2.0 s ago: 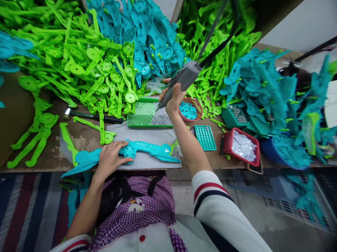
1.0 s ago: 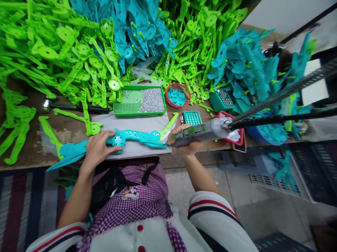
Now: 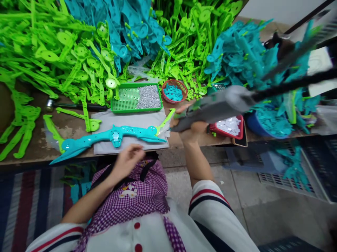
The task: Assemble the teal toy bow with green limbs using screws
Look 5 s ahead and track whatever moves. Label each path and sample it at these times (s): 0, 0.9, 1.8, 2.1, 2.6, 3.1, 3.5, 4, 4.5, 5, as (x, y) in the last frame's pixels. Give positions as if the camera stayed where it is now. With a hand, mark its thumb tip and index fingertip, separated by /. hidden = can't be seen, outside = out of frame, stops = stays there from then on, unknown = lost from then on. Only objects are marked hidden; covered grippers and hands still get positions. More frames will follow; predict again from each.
teal toy bow with green limbs: (116, 136) (116, 136) (116, 136) (116, 136) (114, 138) (114, 137) (116, 135) (118, 143) (111, 144) (108, 148)
gray electric screwdriver: (213, 110) (161, 100) (82, 101) (69, 95) (39, 81) (42, 82) outside stops
left hand: (142, 148)/(141, 146) (139, 137)/(130, 112) (109, 120)/(106, 115) (104, 116)/(99, 112) (85, 108)/(80, 105) (87, 108)/(84, 105) (59, 143)/(45, 139) (56, 168)/(53, 163) (46, 166)/(50, 162) (49, 168)/(52, 157)
right hand: (194, 124)/(175, 117) (141, 123)/(136, 111) (235, 114)/(232, 116) (194, 119)/(192, 111) (139, 131)/(135, 127) (136, 131)/(133, 128) (99, 143)/(100, 141) (76, 166)/(79, 172) (77, 165)/(83, 173) (80, 173)/(87, 176)

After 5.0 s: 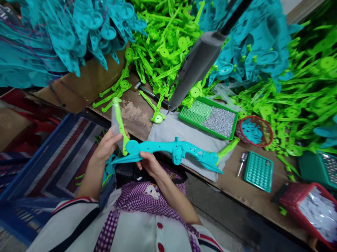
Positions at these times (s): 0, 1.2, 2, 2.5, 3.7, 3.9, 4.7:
teal toy bow with green limbs: (177, 150) (169, 146) (174, 144) (175, 143) (169, 138) (170, 138) (175, 139)
left hand: (125, 135)/(126, 126) (128, 133)/(129, 127) (117, 131)/(120, 131) (118, 131)/(120, 130) (104, 129)/(119, 122) (112, 125)/(121, 124) (119, 122)/(122, 123)
right hand: (139, 152)/(138, 157) (145, 148)/(144, 158) (140, 142)/(141, 152) (142, 141)/(143, 152) (145, 137)/(146, 149) (144, 138)/(147, 148) (226, 156)/(222, 154)

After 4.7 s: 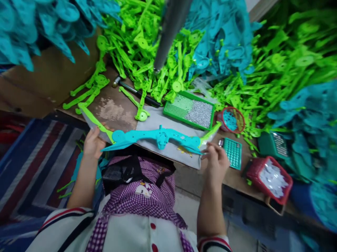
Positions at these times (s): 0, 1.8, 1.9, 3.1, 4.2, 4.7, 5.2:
small black-handled hammer: (136, 92) (136, 92) (136, 92) (136, 92) hidden (107, 88) (132, 140)
left hand: (98, 125)/(103, 125) (114, 111)/(108, 111) (113, 111)/(107, 111) (103, 125)/(104, 130) unknown
right hand: (208, 146)/(204, 143) (239, 140)/(228, 146) unknown

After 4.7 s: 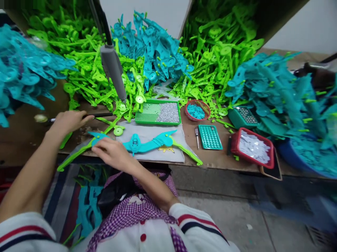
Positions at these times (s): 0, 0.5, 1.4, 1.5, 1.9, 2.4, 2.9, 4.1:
teal toy bow with green limbs: (135, 144) (136, 144) (133, 143) (133, 143) (133, 143) (142, 142) (145, 143) (130, 141)
small black-handled hammer: (79, 117) (102, 152) (182, 163) (190, 163) (197, 170) (155, 160) (118, 151) (100, 127)
left hand: (93, 115)/(83, 118) (130, 164)/(126, 165) (159, 146)/(161, 136) (159, 145)/(161, 136) (159, 146)/(161, 136) (146, 150)/(147, 140) (78, 158)/(77, 161) (62, 159)/(57, 160)
right hand: (92, 150)/(93, 152) (123, 171)/(125, 163) (182, 169)/(179, 179) (187, 169)/(182, 178) (198, 179)/(193, 189) unknown

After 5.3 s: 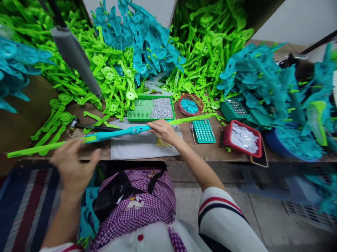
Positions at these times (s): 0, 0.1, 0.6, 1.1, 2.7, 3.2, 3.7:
teal toy bow with green limbs: (134, 130) (135, 130) (126, 129) (125, 134) (127, 132) (131, 141) (119, 164)
left hand: (108, 147)/(95, 133) (119, 141)/(112, 132) (112, 135)/(101, 138) (87, 141)/(89, 131) unknown
right hand: (148, 130)/(145, 125) (148, 130)/(144, 124) (169, 133)/(166, 126) (170, 130)/(164, 123) (163, 125)/(161, 123) (168, 140)/(164, 136) (201, 155)/(196, 155)

